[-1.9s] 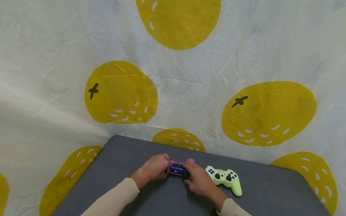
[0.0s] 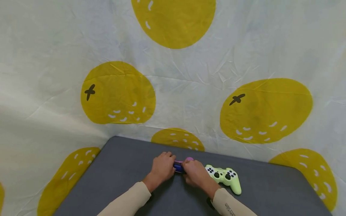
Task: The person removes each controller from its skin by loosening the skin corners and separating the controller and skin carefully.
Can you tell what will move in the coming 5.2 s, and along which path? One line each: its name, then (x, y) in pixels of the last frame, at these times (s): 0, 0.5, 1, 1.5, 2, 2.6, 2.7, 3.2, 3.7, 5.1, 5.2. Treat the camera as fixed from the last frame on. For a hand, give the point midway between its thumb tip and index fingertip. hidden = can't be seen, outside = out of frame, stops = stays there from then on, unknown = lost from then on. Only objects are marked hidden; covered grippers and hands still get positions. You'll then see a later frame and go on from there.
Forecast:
pink silicone controller skin: (180, 162) (178, 162) (179, 162) (179, 162) (178, 163) (173, 162) (173, 161) (176, 163) (177, 162) (170, 160) (170, 160)
left hand: (176, 165) (174, 167) (176, 167) (175, 169) (173, 166) (167, 167) (167, 167) (174, 167) (173, 170) (162, 166) (161, 166)

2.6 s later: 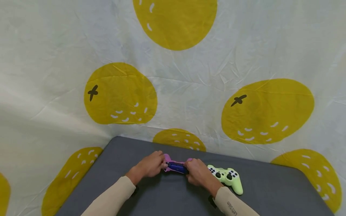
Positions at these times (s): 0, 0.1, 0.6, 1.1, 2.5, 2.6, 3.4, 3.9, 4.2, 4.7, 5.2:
pink silicone controller skin: (174, 162) (174, 161) (177, 163) (178, 163) (171, 160) (171, 160) (172, 160) (177, 170) (178, 170) (178, 169) (178, 167)
left hand: (168, 168) (168, 168) (175, 167) (174, 170) (163, 166) (162, 167) (163, 169) (174, 165) (174, 164) (175, 163) (175, 161)
right hand: (191, 173) (190, 173) (192, 174) (191, 174) (192, 170) (191, 170) (192, 170) (188, 169) (188, 168) stops

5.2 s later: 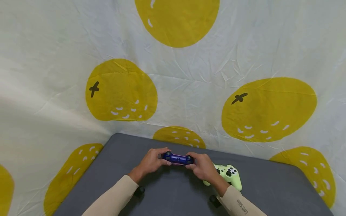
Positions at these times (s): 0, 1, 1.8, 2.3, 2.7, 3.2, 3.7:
left hand: (175, 158) (177, 154) (177, 153) (176, 152) (175, 152) stops
right hand: (188, 162) (192, 159) (193, 154) (193, 152) (192, 152) (191, 156) (192, 157)

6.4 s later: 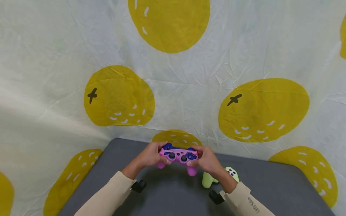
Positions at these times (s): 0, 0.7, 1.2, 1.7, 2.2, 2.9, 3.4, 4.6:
dark blue game controller: (178, 153) (178, 157) (178, 158) (178, 159) (178, 161) (177, 163) stops
pink silicone controller skin: (178, 155) (178, 160) (178, 161) (178, 162) (177, 164) (177, 166) stops
left hand: (176, 155) (174, 157) (173, 157) (173, 159) (174, 161) (173, 163) (174, 163) (173, 166)
right hand: (191, 154) (191, 160) (191, 160) (191, 162) (191, 165) (191, 166) stops

